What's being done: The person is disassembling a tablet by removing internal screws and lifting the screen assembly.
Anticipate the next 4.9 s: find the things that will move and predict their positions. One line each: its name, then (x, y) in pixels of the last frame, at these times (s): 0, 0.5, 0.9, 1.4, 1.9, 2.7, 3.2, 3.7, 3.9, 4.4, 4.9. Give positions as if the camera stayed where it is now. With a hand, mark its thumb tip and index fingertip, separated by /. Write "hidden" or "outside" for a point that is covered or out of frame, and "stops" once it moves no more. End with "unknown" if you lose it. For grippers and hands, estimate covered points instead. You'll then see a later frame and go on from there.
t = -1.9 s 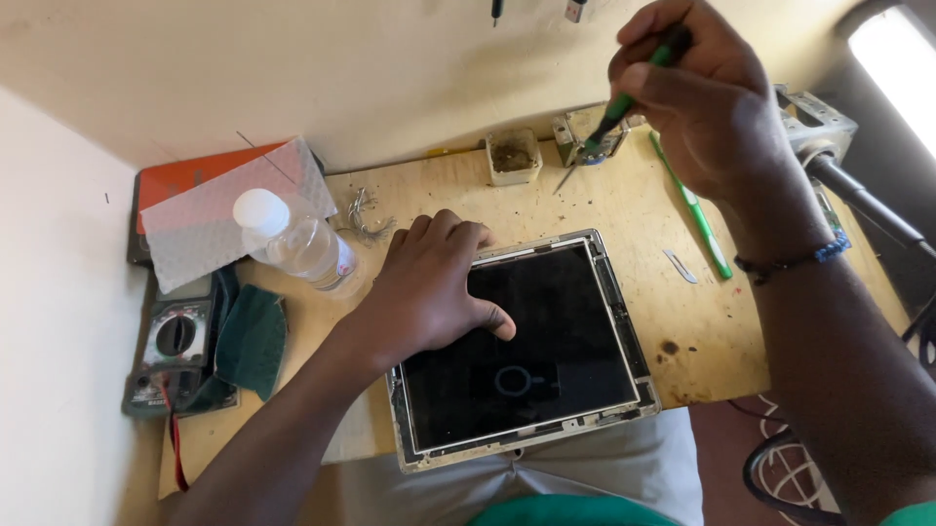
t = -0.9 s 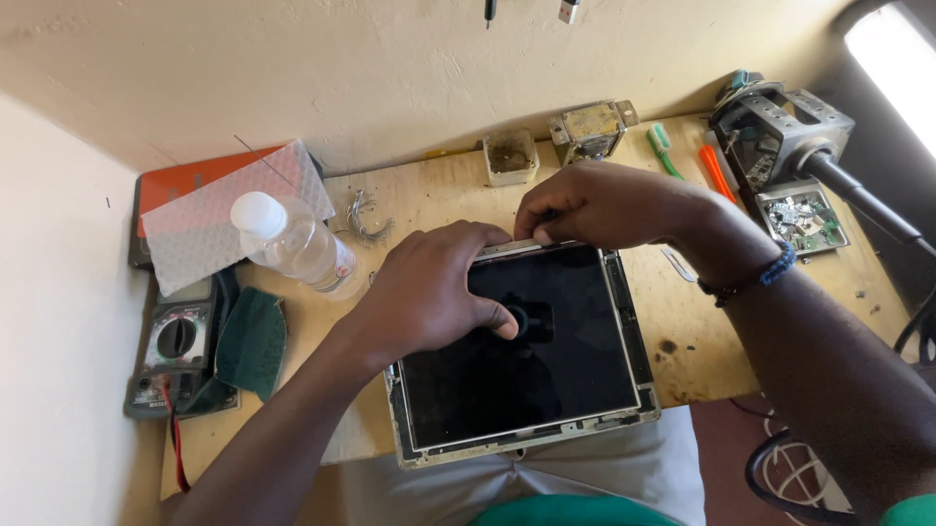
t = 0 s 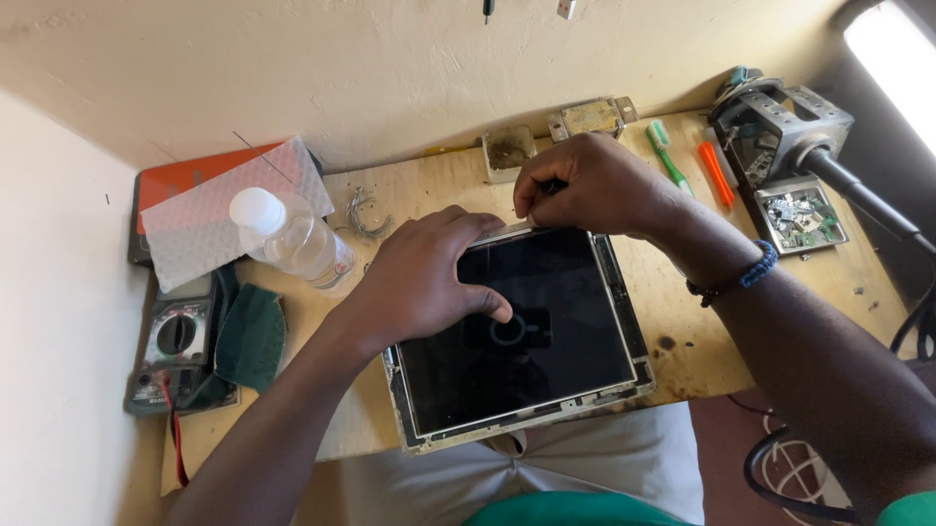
green and black precision screwdriver: (551, 186) (564, 178) (554, 190) (578, 153) (556, 162) (580, 141) (578, 141) (573, 150) stops
tiny screw: hidden hidden hidden hidden (510, 209) (491, 199) stops
left hand: (515, 317)/(498, 219) (511, 324)/(505, 229) (513, 326)/(507, 231) (509, 324)/(508, 240) (516, 225)/(512, 207) (484, 201)/(480, 205) (481, 199)/(476, 210) (482, 201)/(479, 212) (484, 202)/(478, 212) (485, 203)/(478, 211) (494, 209)/(481, 206)
right hand: (523, 220)/(519, 213) (541, 210)/(526, 208) (531, 232)/(519, 221) (536, 190)/(526, 169) (503, 208)/(501, 159) (608, 68)/(572, 78) (559, 132)/(576, 83) (547, 146)/(562, 105) (545, 149)/(561, 108) (547, 155)/(557, 110) (548, 156)/(557, 107)

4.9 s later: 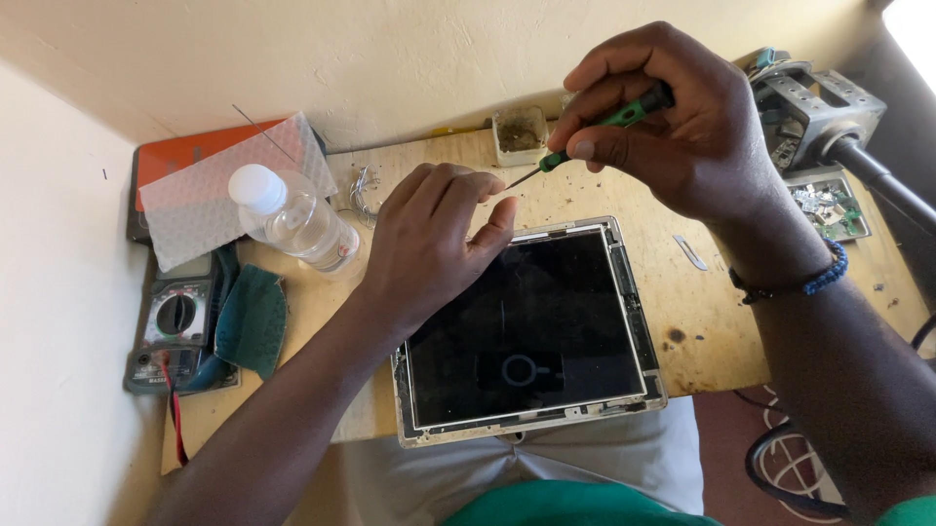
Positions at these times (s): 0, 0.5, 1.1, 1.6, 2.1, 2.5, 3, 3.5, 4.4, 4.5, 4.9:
opened tablet with black screen: (521, 329) (522, 330) (502, 328) stops
green and black precision screwdriver: (592, 136) (631, 125) (612, 151) (603, 160) (601, 162) (600, 160) (609, 160) (607, 168) (610, 182) (604, 185) (604, 188)
tiny screw: (506, 188) (604, 193) (598, 212) (590, 218) (589, 219) (587, 220) hidden hidden hidden hidden hidden
left hand: (505, 195)/(492, 191) (524, 235)/(521, 225) (453, 239)/(489, 231) stops
right hand: (567, 139)/(578, 85) (582, 133)/(600, 84) (570, 160)/(592, 143) (561, 175)/(584, 158) (559, 177)/(579, 159) (566, 184)/(580, 154) (583, 169)/(597, 160) (571, 179)/(587, 168) (581, 191)/(593, 166) (596, 189)/(577, 174) (578, 171)/(596, 174)

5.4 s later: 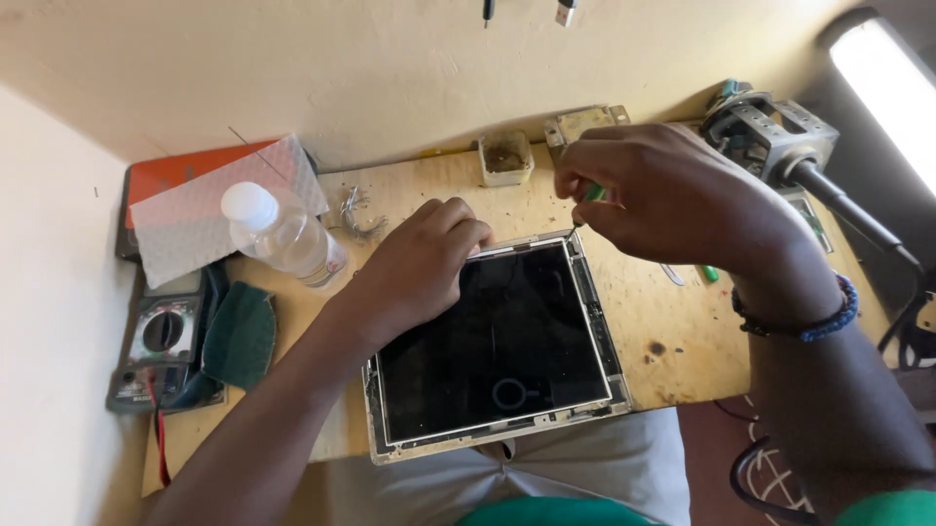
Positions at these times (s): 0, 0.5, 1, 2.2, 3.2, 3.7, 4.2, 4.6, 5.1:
opened tablet with black screen: (488, 343) (489, 342) (524, 332) (527, 338) (545, 326) stops
green and black precision screwdriver: (594, 193) (597, 190) (565, 128) (463, 166) (537, 141) stops
tiny screw: hidden hidden hidden (388, 185) (457, 175) (457, 179) (457, 184) stops
left hand: (450, 255)/(481, 247) (450, 255)/(481, 248) (509, 236)/(523, 230) (474, 247)/(484, 242) (466, 186)/(457, 178) (461, 187)/(460, 181) (461, 191)/(462, 185) (462, 195)/(461, 191) (466, 196)/(462, 192)
right hand: (574, 202)/(574, 198) (562, 215)/(569, 189) (557, 131)/(556, 124) (474, 173)/(459, 158) (544, 152)/(550, 141) (547, 153)/(550, 141) (542, 156)/(547, 146) (541, 158)/(545, 145) (543, 145)/(547, 113)

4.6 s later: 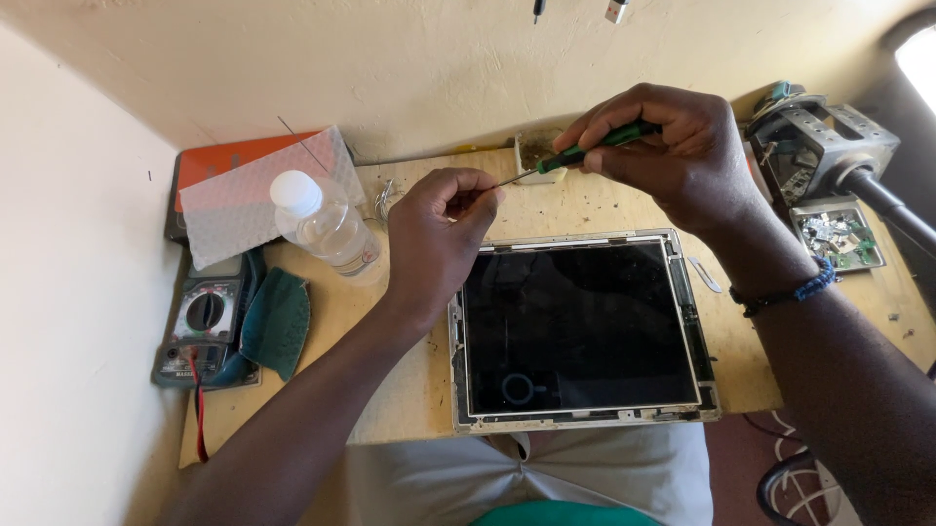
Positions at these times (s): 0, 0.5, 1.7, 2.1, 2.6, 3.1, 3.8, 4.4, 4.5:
opened tablet with black screen: (578, 327) (578, 327) (597, 338) stops
green and black precision screwdriver: (576, 152) (580, 147) (540, 176) (495, 199) (494, 200) (483, 202) (478, 219) (481, 246) (478, 249)
tiny screw: (494, 187) (498, 187) (504, 242) (481, 255) (479, 257) (478, 258) hidden hidden hidden
left hand: (498, 193)/(497, 189) (503, 195)/(498, 191) (456, 245)/(478, 253) (462, 245)/(484, 251) (464, 244)/(483, 252) (462, 245)/(473, 261) (455, 246)/(475, 231) (463, 250)/(467, 274) (454, 255)/(449, 265)
right hand: (582, 159)/(587, 146) (584, 146)/(591, 113) (536, 181)/(528, 118) (493, 211)/(470, 139) (491, 212)/(468, 141) (474, 197)/(475, 185) (472, 218)/(469, 216) (459, 213)/(482, 216) (452, 233)/(469, 208)

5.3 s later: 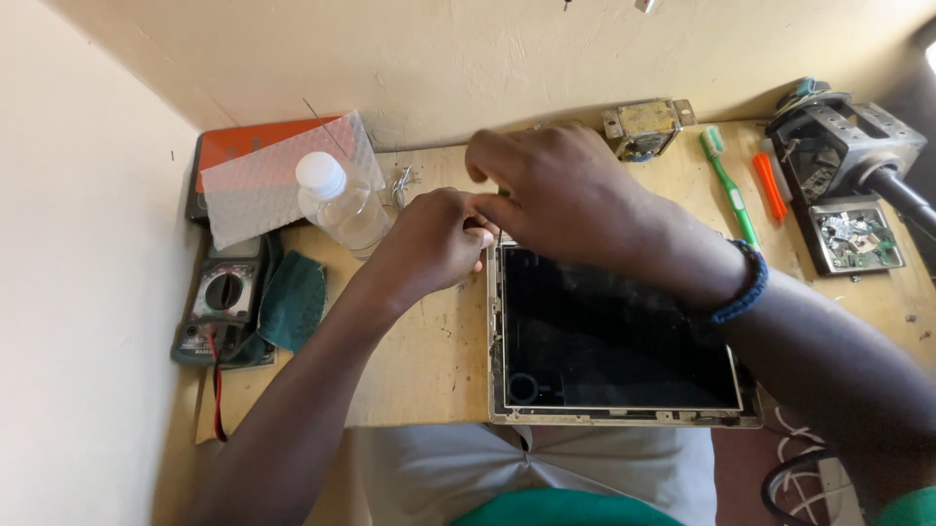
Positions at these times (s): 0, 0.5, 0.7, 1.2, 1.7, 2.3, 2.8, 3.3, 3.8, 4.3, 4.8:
opened tablet with black screen: (616, 329) (603, 330) (588, 332) (570, 327) (558, 322) (552, 322) (553, 320) (545, 322) (537, 317) (534, 317) (531, 324)
green and black precision screwdriver: (502, 196) (654, 83) (658, 81) (606, 114) (626, 108) hidden hidden hidden hidden (534, 125) (480, 157)
left hand: (476, 234)/(471, 260) (494, 234)/(492, 243) (505, 219)/(507, 219) (513, 209)/(513, 217) (511, 205)/(534, 188) (506, 204)/(505, 197) (506, 220)/(508, 217) (518, 226)/(513, 220) (549, 227)/(532, 222) (588, 278)/(579, 231) (584, 276)/(575, 235)
right hand: (479, 205)/(485, 178) (634, 63)/(658, 48) (635, 64)/(655, 53) (595, 116)/(590, 83) (603, 101)/(604, 81) (571, 204)/(589, 205) (571, 190)/(586, 196) (582, 200)/(564, 192) (598, 165)/(597, 175) (547, 115)/(543, 109) (488, 163)/(475, 146)

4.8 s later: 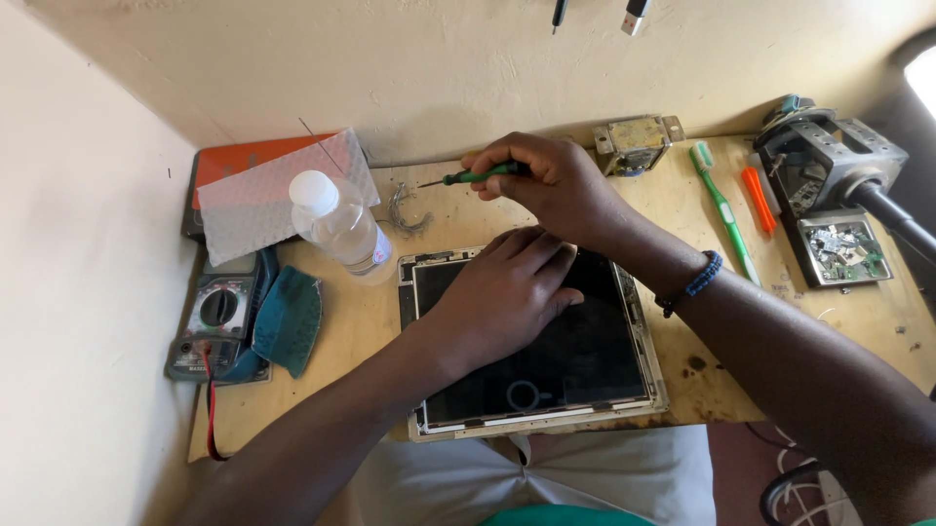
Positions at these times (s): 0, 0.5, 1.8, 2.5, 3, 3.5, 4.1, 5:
green and black precision screwdriver: (475, 175) (474, 177) (600, 138) (600, 147) (597, 149) stops
left hand: (579, 291)/(570, 251) (580, 291)/(572, 249) (524, 218)/(513, 203) (529, 217)/(527, 211) stops
right hand: (484, 181)/(471, 165) (481, 185)/(467, 170) (626, 135)/(611, 122) (623, 141)/(607, 133) (619, 141)/(604, 133) (620, 138)/(607, 132) (611, 144)/(595, 132) (598, 133)/(590, 112)

